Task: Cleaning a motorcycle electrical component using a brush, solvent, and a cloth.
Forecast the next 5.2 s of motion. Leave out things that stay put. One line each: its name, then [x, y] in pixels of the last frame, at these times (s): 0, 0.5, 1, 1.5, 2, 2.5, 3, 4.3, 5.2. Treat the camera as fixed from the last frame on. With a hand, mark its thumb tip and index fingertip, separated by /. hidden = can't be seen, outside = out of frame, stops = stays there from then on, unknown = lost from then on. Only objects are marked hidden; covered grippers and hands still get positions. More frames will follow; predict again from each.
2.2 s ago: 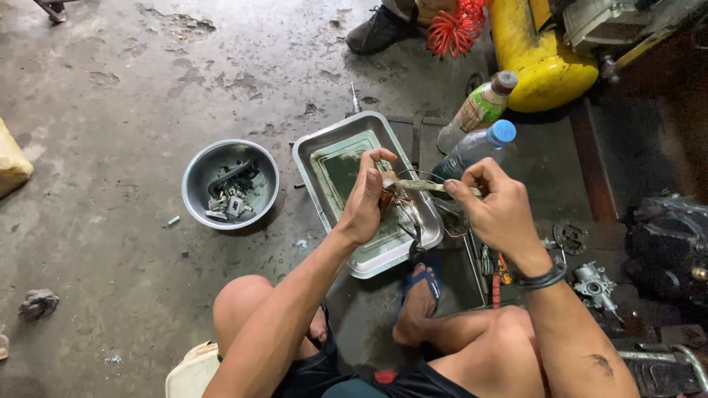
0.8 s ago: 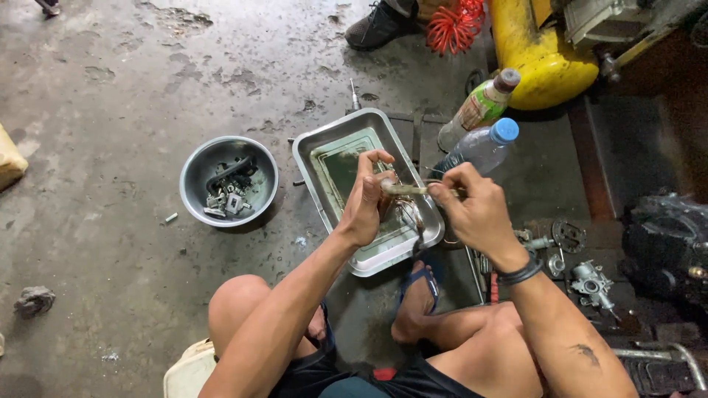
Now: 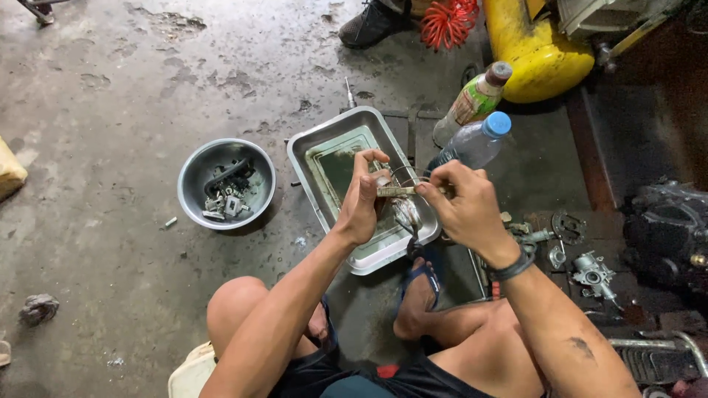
small copper ignition coil with wires: [383, 192] [379, 195] [382, 194] [405, 188] [410, 181] [391, 179] [388, 181] [393, 185] [410, 187]
small worn cleaning brush: [409, 191] [546, 165] [500, 156] [611, 166] [682, 177] [483, 170] [446, 169] [440, 171] [457, 175]
clear blue-capped bottle of green solvent: [467, 147] [467, 147] [465, 153] [572, 153] [612, 182] [502, 216] [479, 191] [475, 192] [501, 194]
left hand: [365, 173]/[386, 160] [378, 175]/[385, 164] [387, 214]/[396, 181] [407, 206]/[427, 165] [412, 195]/[419, 160] [396, 194]/[396, 163] [390, 197]/[387, 170] [393, 200]/[399, 170] [414, 198]/[420, 164]
right hand: [422, 182]/[438, 188] [519, 158]/[526, 156] [451, 170]/[479, 146] [566, 162]/[584, 139] [641, 178]/[610, 161] [493, 196]/[483, 183] [461, 196]/[471, 163] [451, 194]/[464, 166] [482, 204]/[485, 156]

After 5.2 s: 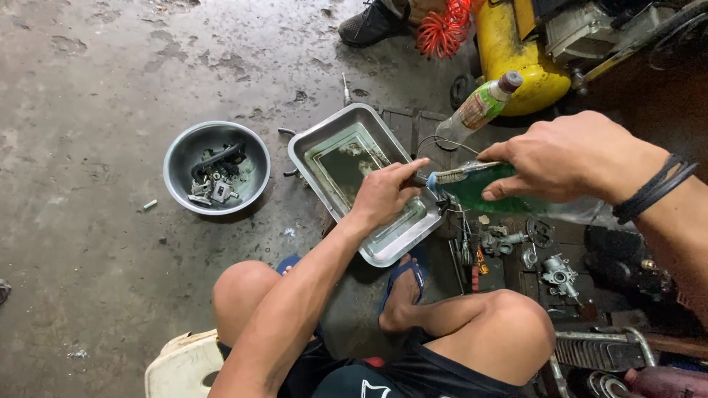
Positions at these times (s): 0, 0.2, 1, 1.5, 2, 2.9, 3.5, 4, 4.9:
small copper ignition coil with wires: [414, 180] [411, 180] [399, 174] [390, 170] [388, 178] [402, 190] [389, 194] [385, 197] [382, 199]
small worn cleaning brush: [466, 170] [468, 172] [526, 141] [574, 120] [456, 106] [444, 163] [418, 168] [416, 179] [403, 184]
clear blue-capped bottle of green solvent: [514, 190] [518, 191] [527, 186] [532, 119] [454, 104] [460, 121] stops
left hand: [416, 191]/[425, 159] [418, 192]/[419, 169] [413, 187]/[402, 158] [404, 180]/[399, 150] [385, 177]/[388, 148] [398, 183]/[403, 166] [383, 187]/[393, 169] [380, 191]/[388, 173] [377, 191]/[385, 175]
right hand: [490, 199]/[493, 155] [491, 200]/[495, 156] [523, 175]/[514, 152] [511, 135]/[550, 103] [431, 115]/[473, 86] [461, 164]/[460, 170] [434, 177]/[426, 167] [424, 185]/[416, 178] [418, 185]/[410, 179]

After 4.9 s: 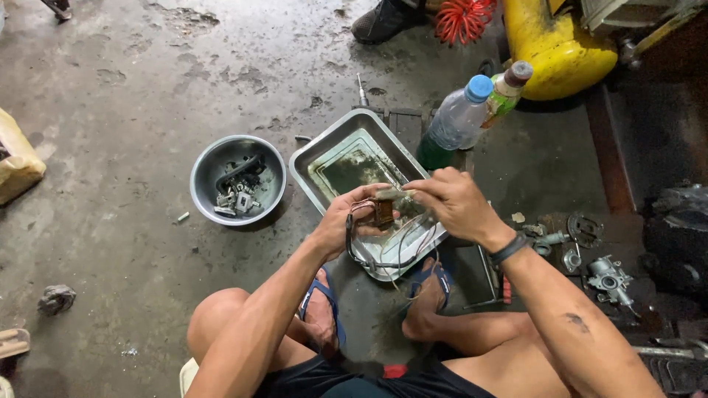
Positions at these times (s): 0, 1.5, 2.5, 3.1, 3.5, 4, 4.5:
small copper ignition coil with wires: [383, 210] [381, 208] [386, 212] [411, 243] stops
small worn cleaning brush: [403, 193] [420, 185] [434, 189] [442, 220] [449, 219] stops
left hand: [375, 203]/[386, 185] [374, 204]/[384, 185] [389, 231]/[390, 198] [409, 252]/[411, 233] stops
right hand: [418, 194]/[411, 187] [429, 194]/[425, 187] [447, 188]/[441, 188] [443, 209]/[463, 216] [450, 204]/[469, 211] [448, 202]/[466, 206] [446, 201]/[466, 205]

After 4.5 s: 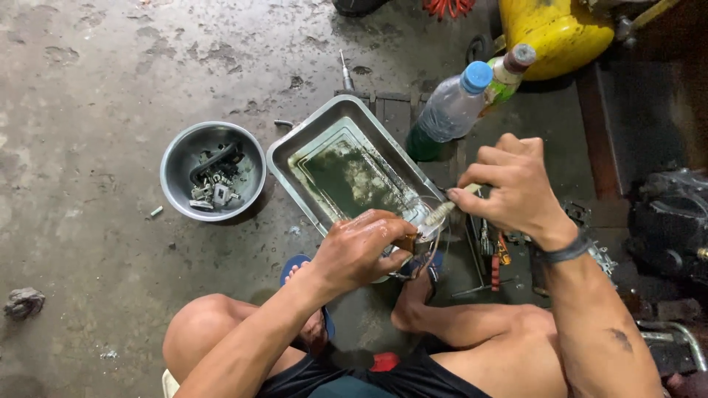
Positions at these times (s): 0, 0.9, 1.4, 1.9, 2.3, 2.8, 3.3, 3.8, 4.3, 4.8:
small copper ignition coil with wires: [407, 241] [404, 229] [398, 211] [403, 209] [428, 217] [439, 190] [419, 179] [403, 177] [388, 172] [389, 174]
small worn cleaning brush: [445, 208] [468, 160] [491, 134] [444, 195] [407, 173] [446, 134] [443, 151] [441, 166] [468, 138] [440, 200]
left hand: [407, 247]/[410, 228] [406, 239]/[405, 216] [404, 213]/[401, 184] [399, 212]/[400, 185] [419, 201]/[430, 183] [449, 198]/[444, 157] [429, 195]/[426, 155] [411, 196]/[413, 156] [399, 184]/[393, 153] [395, 179]/[391, 149]
right hand: [443, 193]/[463, 196] [481, 155]/[487, 163] [507, 154]/[495, 142] [470, 191]/[460, 189] [433, 180]/[425, 173] [472, 149]/[464, 141] [472, 164]/[466, 156] [468, 160]/[472, 157] [489, 149]/[491, 151] [455, 216]/[453, 215]

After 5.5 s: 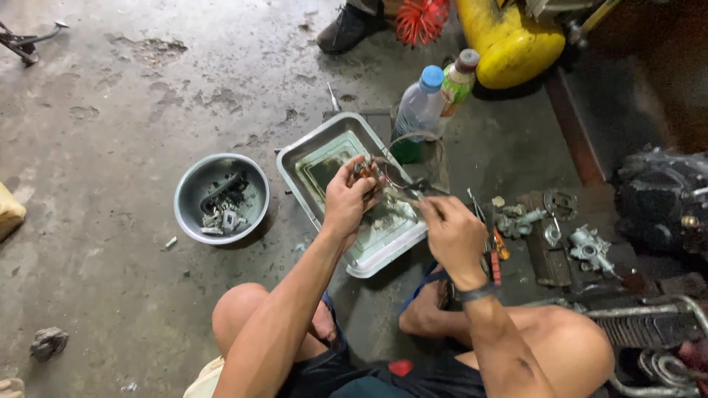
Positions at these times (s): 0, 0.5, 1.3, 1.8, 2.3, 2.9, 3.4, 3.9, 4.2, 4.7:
small copper ignition coil with wires: [366, 177] [366, 175] [376, 179] [384, 178] [379, 173] [343, 191] [341, 194] [340, 190] [348, 191] [352, 185]
small worn cleaning brush: [405, 199] [405, 193] [416, 198] [418, 209] [512, 147] [442, 177] [434, 175] [422, 172] [411, 169] [411, 169]
clear blue-capped bottle of green solvent: [418, 113] [418, 113] [418, 113] [418, 113] [418, 113] [418, 113] [405, 115] [423, 83] [411, 131] [433, 208]
left hand: [372, 182]/[363, 157] [372, 178]/[363, 161] [385, 167]/[371, 166] [397, 162]/[380, 167] [394, 165]/[387, 147] [344, 177]/[355, 162] [338, 178]/[349, 168] [339, 187]/[355, 164] [348, 188]/[359, 159] [352, 190]/[352, 151]
right hand: [421, 204]/[423, 206] [421, 204]/[422, 204] [434, 206]/[434, 206] [432, 213]/[428, 213] [516, 179]/[515, 169] [444, 182]/[449, 178] [398, 137]/[440, 100] [424, 110]/[467, 72] [452, 156]/[460, 75] [474, 234]/[453, 167]

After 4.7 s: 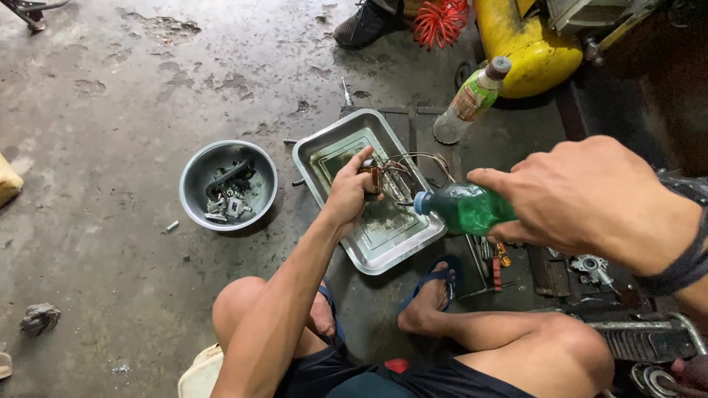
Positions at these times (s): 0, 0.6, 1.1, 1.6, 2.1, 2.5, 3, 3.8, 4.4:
small copper ignition coil with wires: [372, 180] [372, 178] [372, 176] [370, 175] [372, 176] [373, 179] [372, 180] [374, 170] [365, 167]
clear blue-capped bottle of green solvent: [492, 210] [491, 203] [489, 204] [490, 202] [492, 208] [494, 203] [496, 199] [521, 209] [519, 214]
left hand: [373, 185]/[373, 146] [374, 185]/[376, 146] [385, 171]/[381, 157] [388, 175]/[378, 156] [390, 183]/[384, 162] [387, 176]/[384, 173] [394, 175]/[388, 172] [398, 163]/[390, 160] [388, 158]/[380, 155]
right hand: [503, 238]/[485, 169] [499, 230]/[504, 180] [496, 227]/[498, 173] [495, 226]/[494, 171] [496, 231]/[493, 175] [499, 227]/[499, 171] [502, 224]/[508, 172] [531, 234]/[531, 175] [523, 237]/[524, 185]

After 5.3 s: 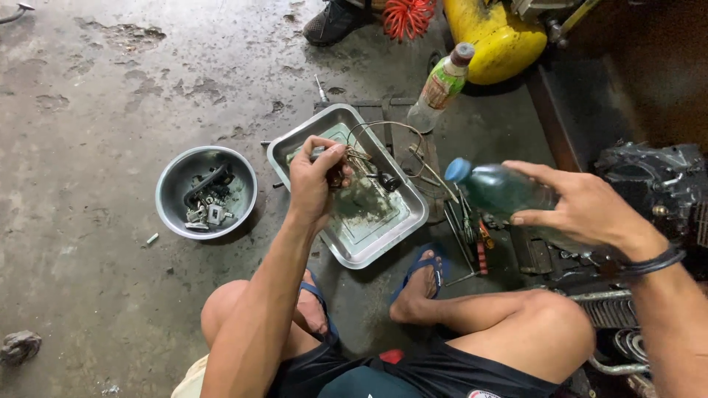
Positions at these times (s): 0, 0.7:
small copper ignition coil with wires: [330, 167] [324, 182]
clear blue-capped bottle of green solvent: [522, 201] [432, 94]
left hand: [339, 149]/[335, 149] [330, 170]/[330, 166]
right hand: [516, 225]/[509, 164] [411, 111]/[454, 71]

